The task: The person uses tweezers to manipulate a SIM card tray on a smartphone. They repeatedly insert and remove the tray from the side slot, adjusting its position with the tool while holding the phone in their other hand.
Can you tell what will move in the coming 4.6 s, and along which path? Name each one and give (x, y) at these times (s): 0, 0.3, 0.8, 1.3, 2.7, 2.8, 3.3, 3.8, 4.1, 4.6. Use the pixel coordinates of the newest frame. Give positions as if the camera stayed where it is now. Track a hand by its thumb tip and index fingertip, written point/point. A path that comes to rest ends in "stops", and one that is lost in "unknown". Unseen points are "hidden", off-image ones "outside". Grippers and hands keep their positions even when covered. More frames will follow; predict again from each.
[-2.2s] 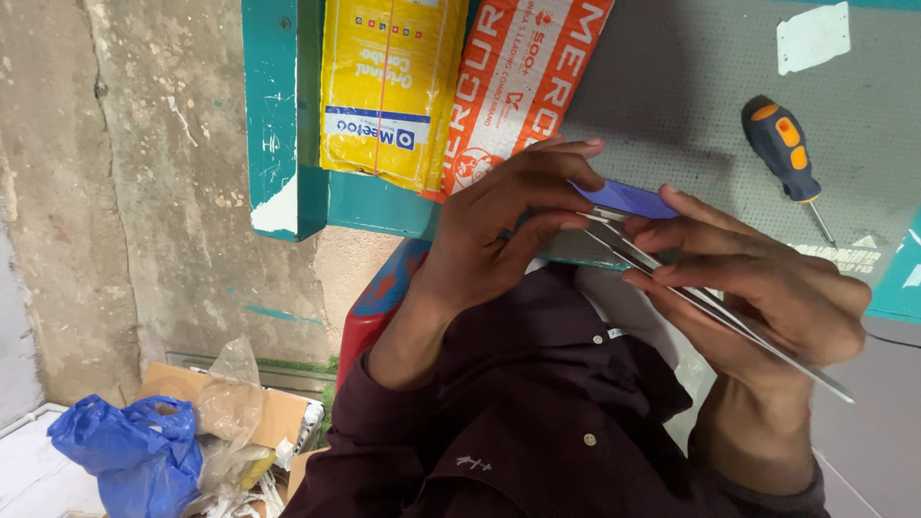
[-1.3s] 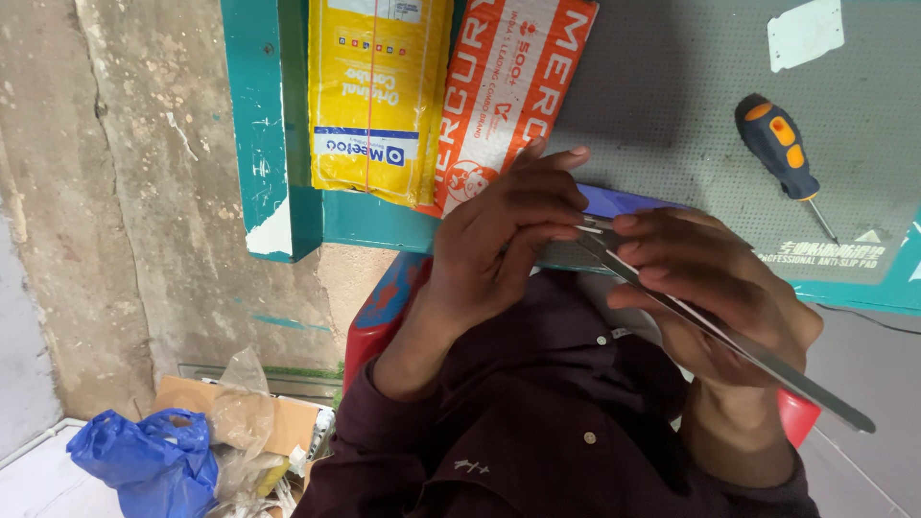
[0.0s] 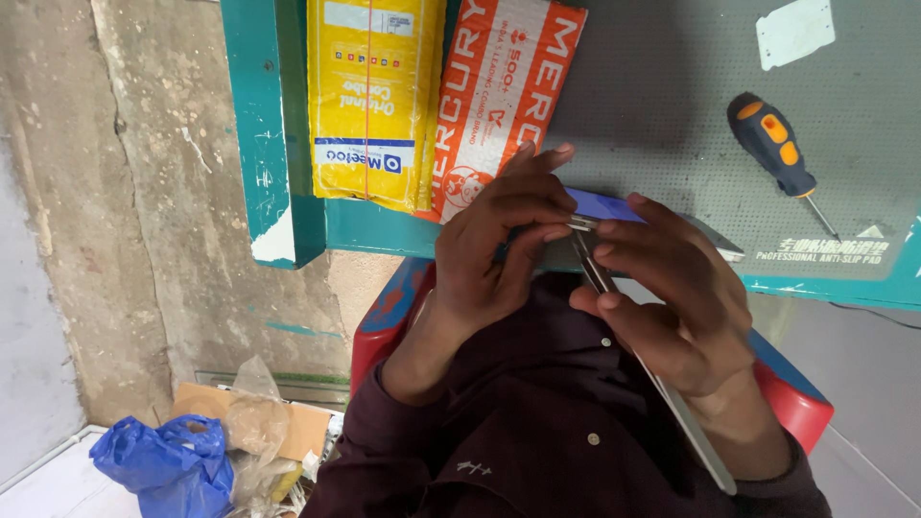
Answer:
rose-gold smartphone: (622, 214) (618, 211) (613, 211) (613, 214) (607, 219) (608, 216) stops
metal tweezers: (655, 371) (706, 331) (722, 317) (720, 325) (729, 322) (733, 323) (725, 316) (725, 312) (723, 329) (704, 341)
left hand: (562, 219)/(559, 211) (563, 220)/(558, 211) (564, 218)/(558, 215) (564, 215)/(556, 219) (555, 212)/(566, 214) (552, 213)/(567, 216) (545, 211)/(561, 208) (541, 211)/(559, 206) (555, 207)/(556, 209) (552, 212)/(557, 215)
right hand: (568, 303)/(609, 293) (581, 281)/(632, 261) (605, 262)/(638, 243) (597, 270)/(630, 254) (603, 266)/(642, 248) (605, 268)/(645, 251) (602, 266)/(640, 246) (604, 265)/(641, 243) (607, 277)/(648, 258) (590, 273)/(630, 259)

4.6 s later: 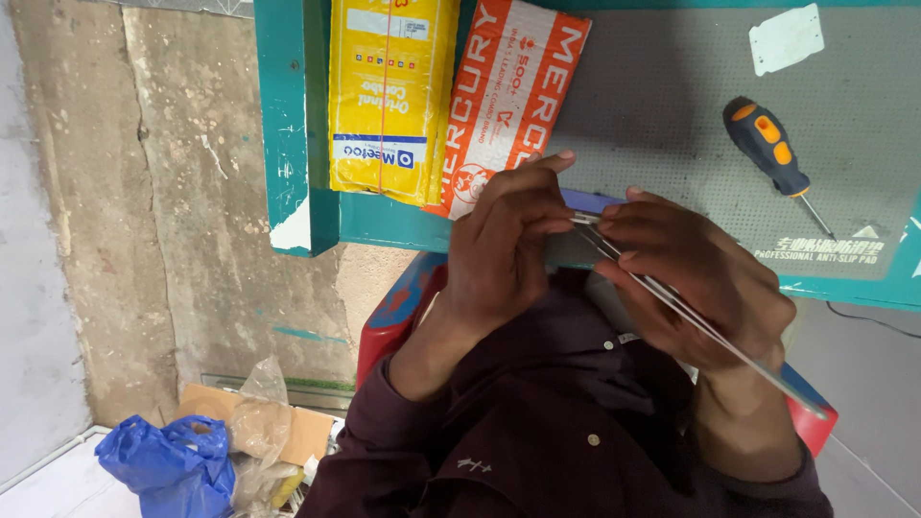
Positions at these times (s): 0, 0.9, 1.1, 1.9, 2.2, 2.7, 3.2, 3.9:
rose-gold smartphone: (602, 204) (603, 206) (602, 208) (596, 210) (593, 210) (603, 210) (621, 218) (589, 195)
metal tweezers: (698, 319) (715, 309) (713, 309) (707, 306) (710, 305) (752, 297) outside (767, 313)
SIM card tray: (584, 219) (585, 220) (587, 222) (584, 221) (588, 221) (588, 218) (574, 215) (554, 212)
left hand: (555, 205)/(560, 205) (557, 204)/(561, 206) (552, 212)/(563, 209) (547, 209)/(563, 203) (547, 212)/(568, 208) (533, 211)/(562, 203) (531, 211)/(556, 203) (533, 206)/(529, 187)
right hand: (591, 259)/(628, 244) (596, 264)/(633, 243) (598, 266)/(633, 244) (597, 260)/(628, 243) (595, 262)/(628, 238) (635, 268)/(665, 239) outside (727, 299)/(765, 302)

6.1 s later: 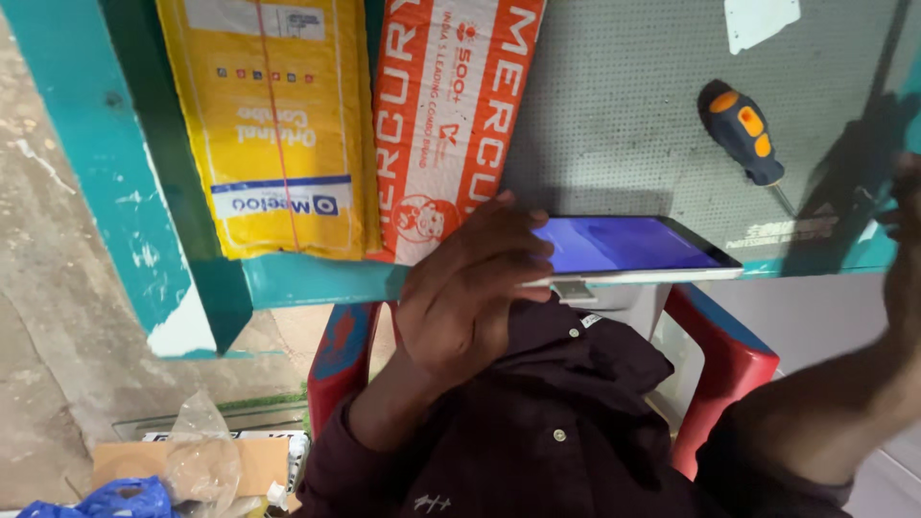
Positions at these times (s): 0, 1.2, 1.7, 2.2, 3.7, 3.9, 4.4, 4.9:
rose-gold smartphone: (604, 250) (662, 362) (654, 350) (629, 346) (614, 369) (611, 371) (611, 374) (588, 393)
metal tweezers: hidden (878, 132) (878, 132) (878, 132) (878, 132) (878, 132) (873, 124) outside
SIM card tray: (574, 292) (776, 439) (747, 392) (710, 372) (671, 393) (667, 375) (665, 351) (607, 353)
left hand: (527, 264)/(533, 264) (697, 354)/(684, 283) (682, 329)/(669, 281) (651, 322)/(641, 280) (621, 352)/(627, 294) (614, 354)/(626, 293) (608, 341)/(634, 283) (577, 318)/(640, 341)
right hand: (906, 187)/(888, 179) (825, 448)/(816, 422) (770, 384)/(780, 401) (735, 364)/(744, 382) (655, 407)/(705, 395) (885, 252)/outside (883, 208)/(895, 174) (893, 377)/outside

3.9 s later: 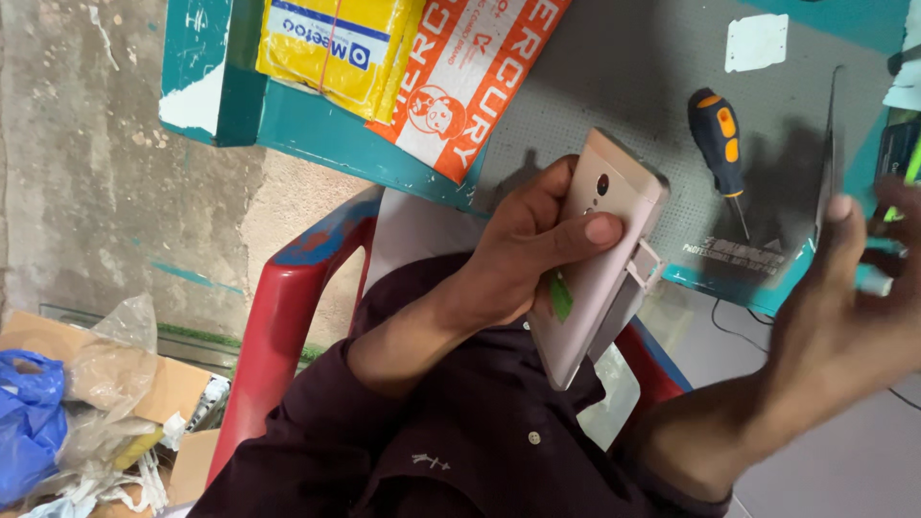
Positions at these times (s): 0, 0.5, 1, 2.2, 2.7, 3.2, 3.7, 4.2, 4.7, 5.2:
rose-gold smartphone: (594, 259) (593, 266) (569, 277) (556, 262) (555, 276) (545, 280) (545, 288) (553, 295) (543, 291) (547, 287)
metal tweezers: (832, 155) (831, 156) (854, 311) (630, 409) (612, 408) (645, 423) (602, 432) (644, 440) (652, 428) (682, 420)
SIM card tray: (645, 265) (646, 245) (595, 238) (559, 313) (558, 328) (568, 340) (535, 351) (561, 359) (546, 346) (566, 343)
left hand: (606, 222)/(621, 198) (604, 208)/(629, 195) (580, 190)/(626, 239) (550, 302)/(540, 219) (540, 328)/(528, 233) (523, 323)/(518, 240) (532, 279)/(514, 240) (559, 319)/(517, 252) (555, 311)/(507, 244) (569, 316)/(512, 242)
right hand: (833, 218)/(877, 206) (831, 223)/(844, 192) (830, 306)/(880, 286) (700, 433)/(581, 361) (674, 434)/(562, 356) (646, 433)/(677, 400) (648, 434)/(560, 382) (597, 395)/(653, 382) (592, 383)/(607, 379) (611, 373)/(636, 352)

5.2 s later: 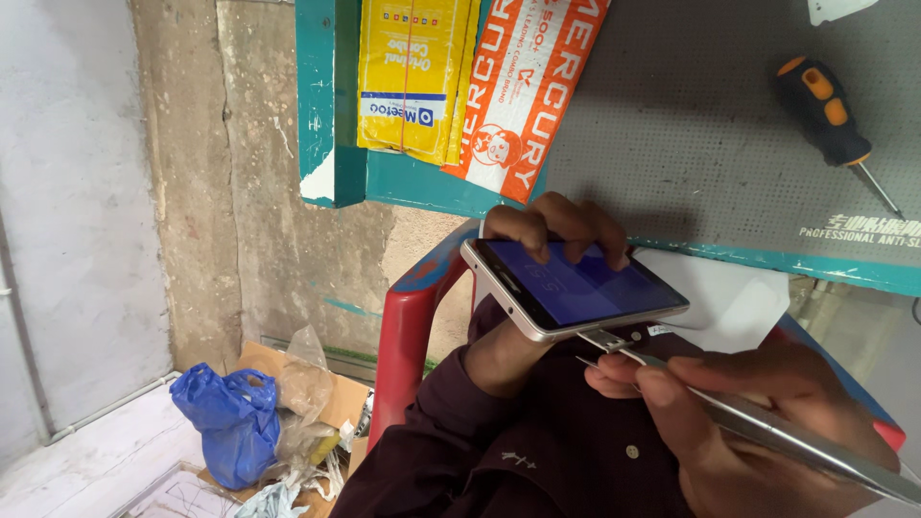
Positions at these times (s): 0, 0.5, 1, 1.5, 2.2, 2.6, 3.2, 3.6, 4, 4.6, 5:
rose-gold smartphone: (573, 288) (567, 280) (564, 271) (554, 248) (564, 239) (568, 244) (567, 342) (574, 385) (595, 376) (601, 388) (605, 398)
metal tweezers: (770, 427) (745, 435) (730, 425) (706, 68) (717, 108) stops
SIM card tray: (602, 341) (595, 332) (594, 315) (581, 254) hidden hidden (614, 317) (627, 357) (663, 343) (676, 348) (682, 377)
left hand: (589, 313)/(542, 250) (595, 312)/(535, 247) (515, 245)/(532, 234) (513, 240)/(540, 210) (558, 201)/(558, 180) (568, 194)/(571, 180) (588, 299)/(589, 283) (599, 337)/(597, 334) (632, 317)/(623, 310) (646, 335)/(639, 319) (646, 353)/(627, 336)
right hand: (652, 370)/(675, 347) (648, 380)/(663, 354) (632, 373)/(670, 357) (683, 121)/(743, 134) (609, 220)/(645, 239) (615, 214)/(651, 238) (612, 315)/(629, 340) (631, 354)/(641, 373) (664, 342)/(677, 368) (677, 353)/(695, 383) (688, 388)/(704, 408)

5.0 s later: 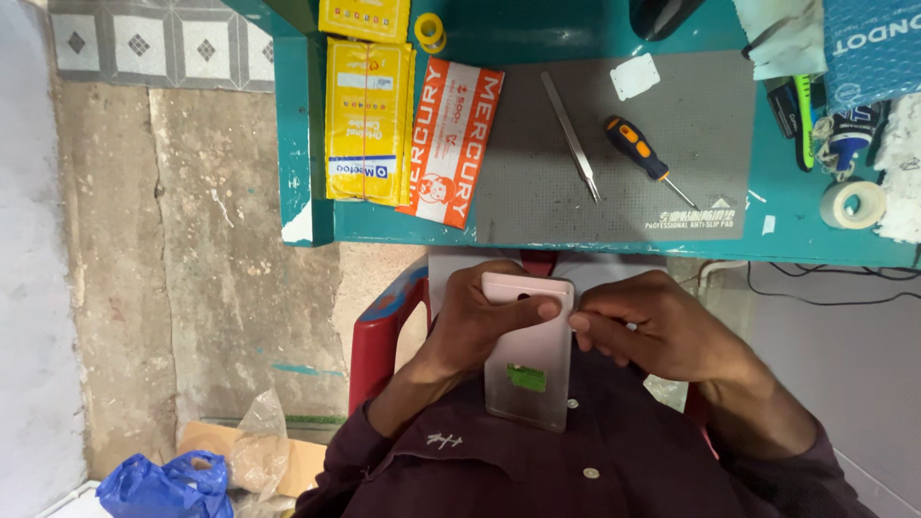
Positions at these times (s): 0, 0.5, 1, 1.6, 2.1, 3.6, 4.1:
SIM card tray: (574, 319) (570, 328) (577, 334) (576, 338) (572, 342) hidden hidden
left hand: (548, 307)/(535, 302) (552, 315)/(543, 308) (544, 328)/(541, 312) (544, 332)/(540, 317) (536, 338)/(529, 323) (507, 371)/(522, 345) (499, 353)/(520, 335)
right hand: (578, 323)/(594, 341) (572, 330)/(587, 352) (586, 338)/(591, 348) (586, 350)/(590, 351) (578, 364)/(579, 356) (543, 409)/(569, 376) (533, 383)/(561, 364)

